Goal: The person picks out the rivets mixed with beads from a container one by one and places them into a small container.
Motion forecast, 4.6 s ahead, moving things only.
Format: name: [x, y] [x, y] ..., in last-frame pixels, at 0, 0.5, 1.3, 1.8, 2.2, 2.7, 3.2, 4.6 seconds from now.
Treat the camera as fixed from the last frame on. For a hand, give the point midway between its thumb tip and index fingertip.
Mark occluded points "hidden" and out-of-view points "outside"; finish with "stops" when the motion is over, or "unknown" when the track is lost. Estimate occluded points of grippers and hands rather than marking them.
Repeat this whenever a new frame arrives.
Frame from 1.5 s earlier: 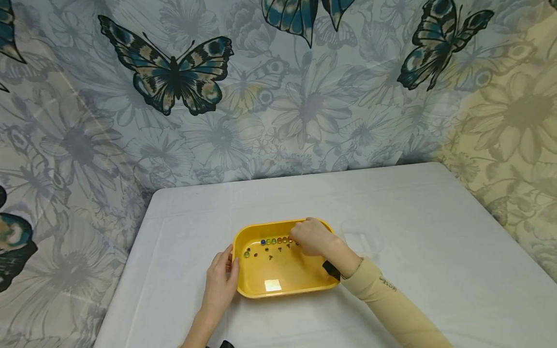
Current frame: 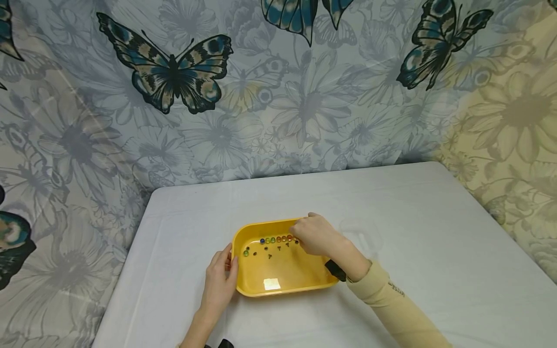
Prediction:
right hand: [307, 239] [311, 238] [318, 236] [325, 235] [327, 234] [329, 233] [336, 232] [357, 233]

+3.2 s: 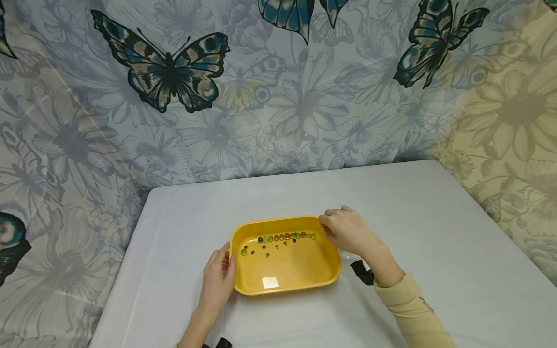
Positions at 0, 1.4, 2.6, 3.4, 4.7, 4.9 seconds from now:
right hand: [334, 230] [355, 231] [360, 232] [356, 228] [341, 223] [338, 223]

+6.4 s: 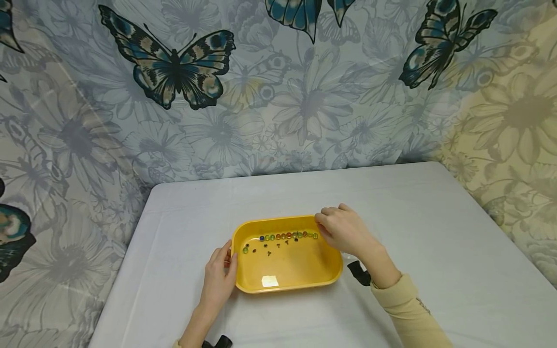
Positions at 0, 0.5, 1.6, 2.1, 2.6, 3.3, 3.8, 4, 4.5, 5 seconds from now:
right hand: [327, 228] [323, 229] [312, 230] [309, 231] [302, 235] [302, 238] stops

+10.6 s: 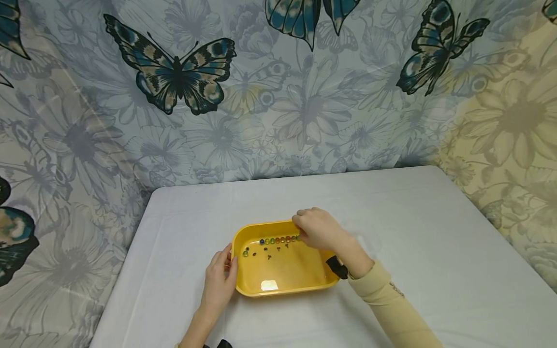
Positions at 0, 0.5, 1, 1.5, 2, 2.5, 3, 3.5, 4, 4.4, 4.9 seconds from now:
right hand: [311, 231] [319, 229] [323, 229] [328, 231] [337, 233] [346, 234] [354, 235] [359, 237] [362, 237] [359, 232] [354, 228]

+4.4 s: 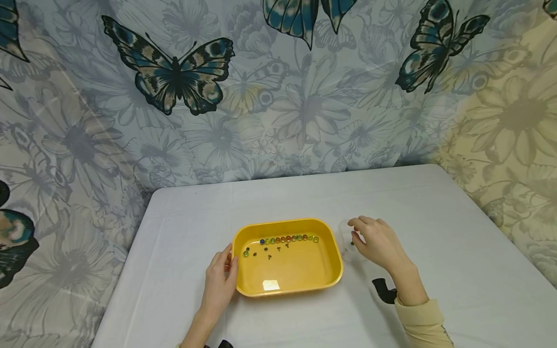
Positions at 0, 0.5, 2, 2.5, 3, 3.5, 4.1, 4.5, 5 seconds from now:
right hand: [360, 231] [354, 227] [335, 225] [329, 227] [321, 228] [314, 228] [306, 229] [301, 231] [296, 235]

